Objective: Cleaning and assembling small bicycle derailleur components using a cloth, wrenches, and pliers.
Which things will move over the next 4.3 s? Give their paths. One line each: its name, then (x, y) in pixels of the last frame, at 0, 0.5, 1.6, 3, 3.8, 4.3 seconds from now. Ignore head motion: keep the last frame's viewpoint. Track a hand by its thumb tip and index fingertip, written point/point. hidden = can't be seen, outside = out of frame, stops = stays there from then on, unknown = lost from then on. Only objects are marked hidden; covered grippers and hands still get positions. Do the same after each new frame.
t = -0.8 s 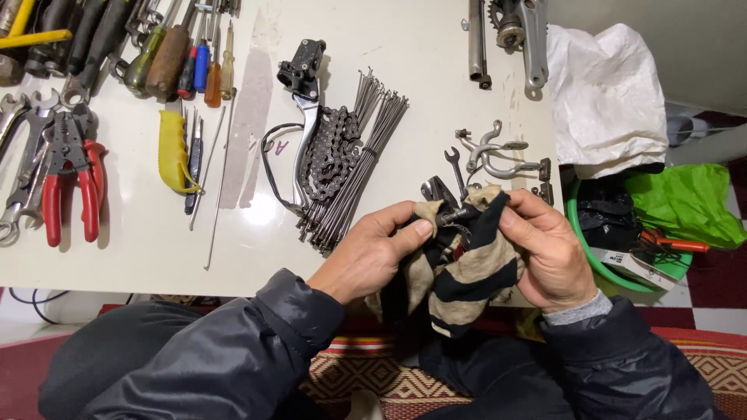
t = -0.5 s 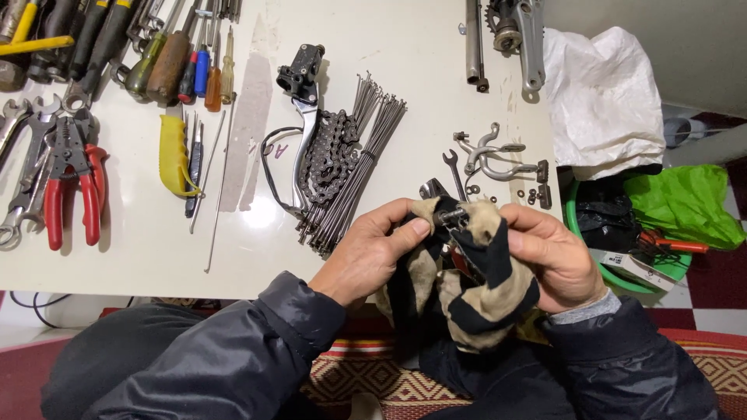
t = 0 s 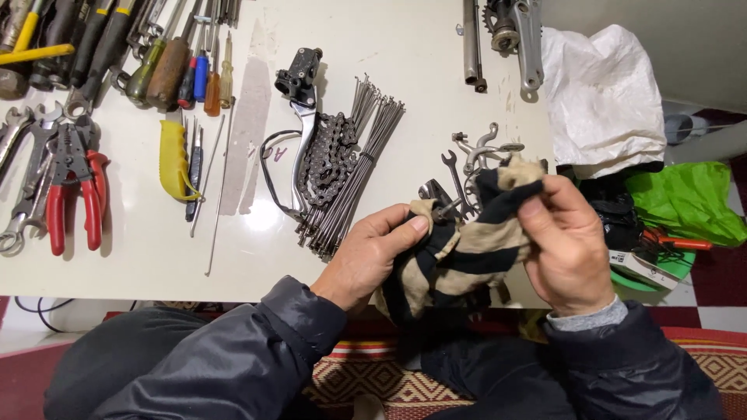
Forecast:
black and beige striped cloth: (465, 243) (449, 271) (452, 275) (455, 278) (457, 252) (448, 266)
small metal bolt: (446, 209) hidden hidden hidden (443, 228) hidden
left hand: (420, 220)/(428, 226) (435, 246)/(424, 235) (441, 248)/(424, 256) (429, 251)/(424, 255) (423, 234)/(410, 248) (420, 252)/(425, 245)
right hand: (529, 199)/(517, 187) (459, 240)/(455, 251) (462, 256)/(460, 258) (464, 248)/(454, 248) (487, 233)/(478, 221) (457, 261)/(468, 267)

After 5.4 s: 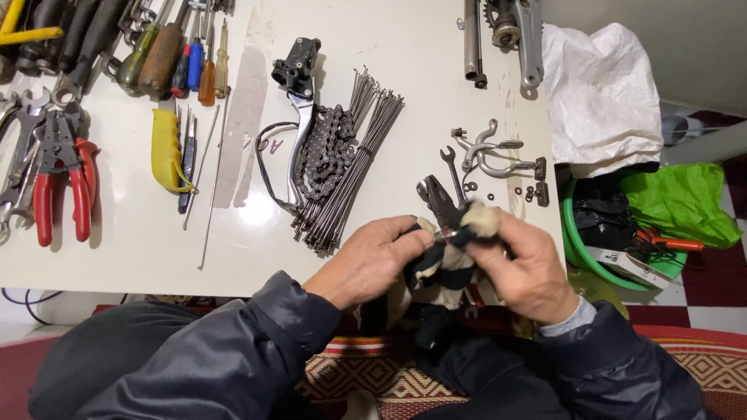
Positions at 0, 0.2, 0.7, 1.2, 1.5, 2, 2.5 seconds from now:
small metal bolt: (445, 234) (444, 215) (451, 236) (448, 234) hidden hidden hidden
left hand: (430, 237)/(424, 259) (414, 223)/(416, 242) (434, 242)/(426, 258) (432, 235)/(423, 255) (432, 243)/(426, 238) (425, 240)/(422, 231) (425, 239)/(421, 230)
right hand: (458, 242)/(454, 237) (490, 231)/(479, 225) (472, 240)/(467, 237) (472, 238)/(463, 214) (460, 246)/(457, 246) (463, 235)/(451, 240) (459, 249)/(450, 237)

